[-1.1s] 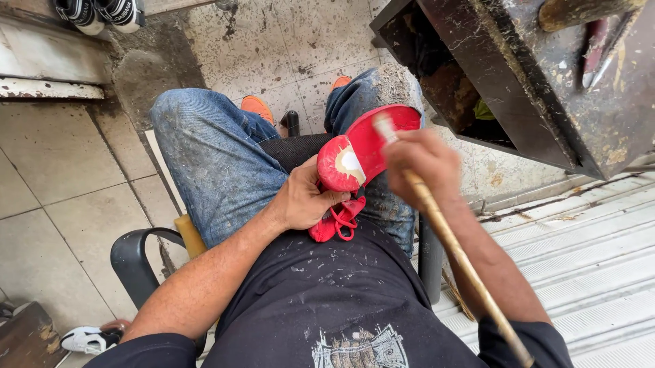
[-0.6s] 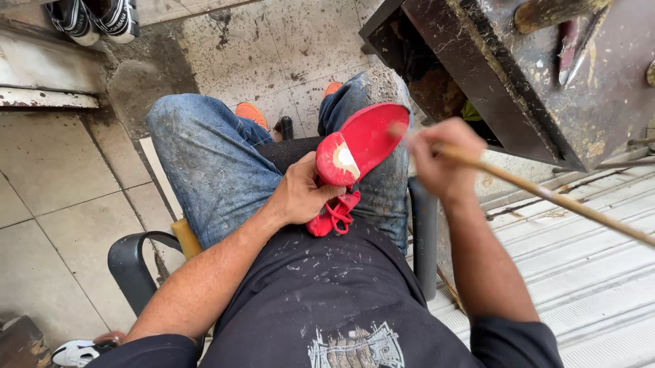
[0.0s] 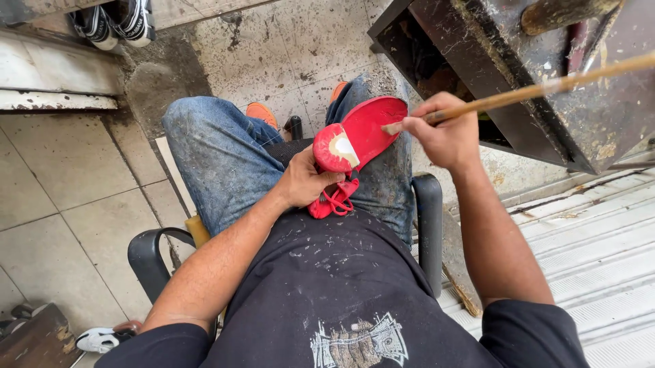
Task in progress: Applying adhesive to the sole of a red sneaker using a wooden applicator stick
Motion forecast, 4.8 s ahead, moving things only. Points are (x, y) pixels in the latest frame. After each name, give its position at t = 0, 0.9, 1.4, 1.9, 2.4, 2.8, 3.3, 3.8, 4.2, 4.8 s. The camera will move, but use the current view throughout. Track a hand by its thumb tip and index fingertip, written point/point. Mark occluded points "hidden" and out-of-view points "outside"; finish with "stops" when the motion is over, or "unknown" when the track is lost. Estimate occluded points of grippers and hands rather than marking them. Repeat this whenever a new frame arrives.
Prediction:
red sneaker with loose sole: (351, 151) (355, 132) (354, 130) (357, 129) (358, 132) (355, 130) (357, 132) (357, 150) (362, 146) (361, 137)
long wooden applicator brush: (517, 96) (494, 97) (472, 112) (478, 116) (528, 139) (507, 151) (521, 97) (495, 127) (481, 147) (483, 155)
left hand: (346, 178)/(343, 164) (348, 131)/(340, 135) (349, 126)/(340, 133) (348, 125)/(339, 134) (348, 129)/(340, 131) (347, 129)/(339, 132) (349, 139)/(341, 139) (341, 166)/(343, 161) (340, 162)/(344, 163) (353, 161)/(344, 154)
right hand: (392, 124)/(404, 122) (384, 132)/(403, 131) (369, 157)/(389, 156) (374, 159)/(391, 159) (426, 107)/(444, 114) (411, 95)/(425, 102) (391, 115)/(409, 117) (374, 130)/(391, 125) (383, 132)/(400, 129) (420, 99)/(429, 105)

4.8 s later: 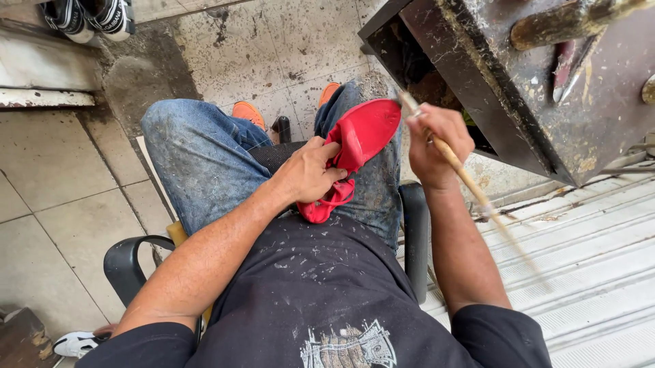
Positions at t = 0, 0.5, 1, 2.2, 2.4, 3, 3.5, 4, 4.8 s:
red sneaker with loose sole: (350, 151) (338, 149) (347, 115) (319, 162) (327, 150) (333, 157) (328, 197) (321, 210) (326, 192)
long wooden applicator brush: (471, 186) outside (645, 82) stops
glue-encrusted squeeze bottle: (565, 22) (565, 22) (565, 22) (565, 22) (565, 22) (571, 23) (501, 126) (494, 125) (478, 137)
left hand: (342, 174)/(332, 167) (340, 174)/(336, 160) (341, 144)/(327, 137) (319, 133)/(334, 124) (322, 120)/(337, 121) (335, 121)/(352, 133) (337, 163)/(352, 177) (319, 185)/(330, 189) (336, 157)/(339, 175)
right hand: (409, 119)/(418, 125) (549, 153)/(575, 145) (575, 128)/(584, 116) (546, 124)/(576, 117) (617, 117)/outside (534, 27)/(600, 5) (465, 129)/(500, 116) (455, 142)/(511, 106) (462, 149)/(471, 132)

